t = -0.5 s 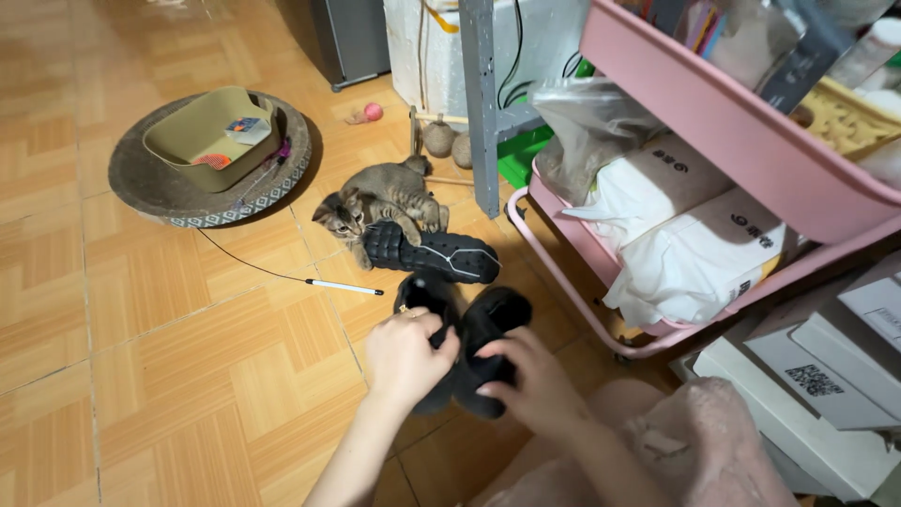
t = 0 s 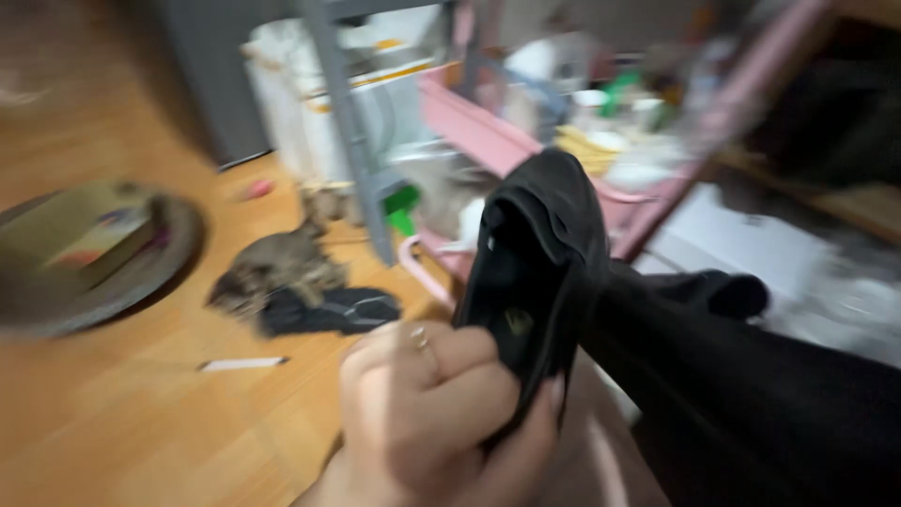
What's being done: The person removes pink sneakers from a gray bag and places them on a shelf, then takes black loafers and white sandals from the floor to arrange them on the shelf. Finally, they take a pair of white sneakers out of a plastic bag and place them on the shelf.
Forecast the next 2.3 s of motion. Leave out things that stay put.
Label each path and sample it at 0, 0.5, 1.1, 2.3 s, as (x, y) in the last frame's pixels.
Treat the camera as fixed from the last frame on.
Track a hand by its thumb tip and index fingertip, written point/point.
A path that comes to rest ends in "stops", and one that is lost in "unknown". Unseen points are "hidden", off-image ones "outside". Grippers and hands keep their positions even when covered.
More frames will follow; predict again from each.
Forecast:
black loafer: (532, 282) outside outside outside
black loafer: (732, 387) outside outside outside
left hand: (538, 366)/(475, 415) (855, 448)/(779, 431) outside outside

